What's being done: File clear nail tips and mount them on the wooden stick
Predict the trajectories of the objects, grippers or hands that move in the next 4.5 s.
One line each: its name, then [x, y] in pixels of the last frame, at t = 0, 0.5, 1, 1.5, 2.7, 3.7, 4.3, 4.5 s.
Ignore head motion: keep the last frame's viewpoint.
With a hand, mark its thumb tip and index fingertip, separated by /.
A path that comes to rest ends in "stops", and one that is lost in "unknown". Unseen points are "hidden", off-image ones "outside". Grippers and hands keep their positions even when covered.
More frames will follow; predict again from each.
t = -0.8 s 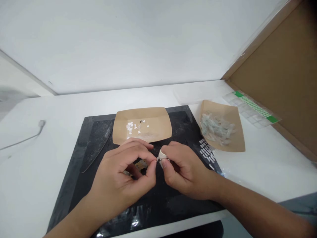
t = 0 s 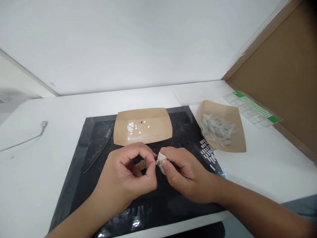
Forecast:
nail tip with dark decoration: [158, 162] [157, 163] [156, 164] [157, 162] [162, 158] [165, 165] stops
left hand: [154, 168]/[154, 168] [151, 169]/[152, 171] [157, 170]/[152, 170] [158, 167]/[153, 169] [154, 163]/[159, 163] [151, 170]/[163, 167] [154, 165]/[165, 162] [150, 168]/[161, 167]
right hand: [160, 164]/[171, 174] [159, 167]/[171, 176] [158, 165]/[166, 177] [159, 162]/[162, 176] [164, 156]/[170, 172] [164, 160]/[176, 177] [164, 163]/[175, 182] [164, 165]/[175, 183]

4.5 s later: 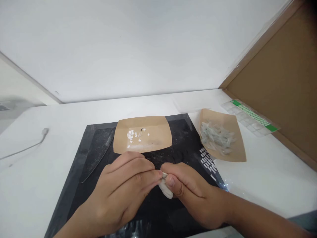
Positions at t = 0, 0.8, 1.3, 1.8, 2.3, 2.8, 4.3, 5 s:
nail tip with dark decoration: [164, 177] [163, 168] [159, 167] [157, 167] [157, 167] [157, 169] [157, 172] [156, 175]
left hand: [149, 179]/[161, 178] [152, 170]/[162, 165] [151, 167]/[159, 166] [151, 167]/[157, 168] [151, 165]/[157, 167] [151, 166]/[156, 170] [150, 172]/[154, 177] [148, 177]/[150, 182]
right hand: [163, 176]/[174, 195] [161, 175]/[175, 183] [158, 168]/[169, 179] [157, 168]/[168, 180] [156, 168]/[168, 180] [157, 170]/[167, 182] [157, 176]/[171, 187] [155, 178]/[168, 188]

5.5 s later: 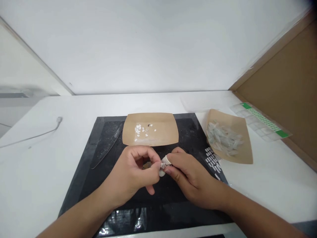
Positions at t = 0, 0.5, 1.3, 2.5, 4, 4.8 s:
nail tip with dark decoration: [163, 166] [167, 162] [167, 164] [165, 153] [158, 160] [158, 162]
left hand: [164, 168]/[161, 170] [167, 164]/[167, 167] [168, 160]/[167, 170] [133, 127]/[137, 126] [144, 168]/[142, 158] [149, 175]/[150, 161]
right hand: [164, 166]/[173, 179] [166, 162]/[173, 174] [168, 164]/[171, 175] [168, 155]/[169, 163] [160, 158]/[164, 162] [160, 161]/[166, 165]

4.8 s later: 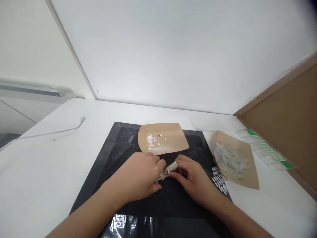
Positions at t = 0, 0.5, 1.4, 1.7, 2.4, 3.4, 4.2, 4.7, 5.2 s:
nail tip with dark decoration: [167, 173] [167, 175] [168, 175] [168, 175] [168, 177] [168, 177] [169, 177] [172, 180] [172, 180]
left hand: [159, 184]/[160, 171] [157, 179]/[159, 173] [158, 183]/[154, 175] [154, 180]/[155, 177] [157, 188]/[159, 184] [152, 182]/[156, 179] [152, 185]/[155, 177] [160, 158]/[156, 160] [156, 152]/[174, 143]
right hand: [169, 172]/[175, 177] [169, 174]/[173, 179] [169, 179]/[173, 179] [170, 180]/[172, 179] [170, 181]/[174, 180] [170, 182]/[174, 181] [170, 182]/[174, 180] [181, 187]/[181, 172] [245, 139]/[236, 140]

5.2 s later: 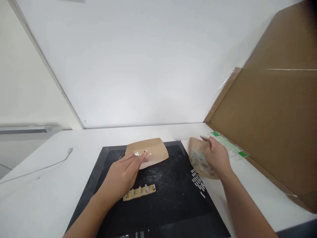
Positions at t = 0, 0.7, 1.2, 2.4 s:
left hand: [138, 165]/[149, 154] [141, 168]/[150, 158] [141, 169]/[150, 163] [142, 169]/[150, 165]
right hand: [205, 140]/[202, 142] [196, 154]/[199, 155] [201, 144]/[209, 151] [202, 145]/[211, 152]

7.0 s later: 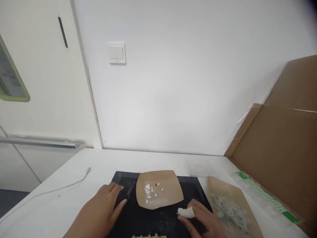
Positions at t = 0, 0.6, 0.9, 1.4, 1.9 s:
clear nail tip: [178, 214] [178, 216] [178, 213] [177, 212] [173, 208]
dark nail file: [130, 191] [130, 191] [126, 193] [141, 169] [160, 192]
left hand: [124, 197]/[125, 189] [122, 205]/[121, 203] [118, 203]/[118, 203] [137, 177]/[139, 170] [153, 196]/[159, 191]
right hand: [183, 214]/[189, 226] [182, 213]/[192, 228] [182, 211]/[190, 225] [180, 210]/[192, 227] [177, 206]/[185, 222]

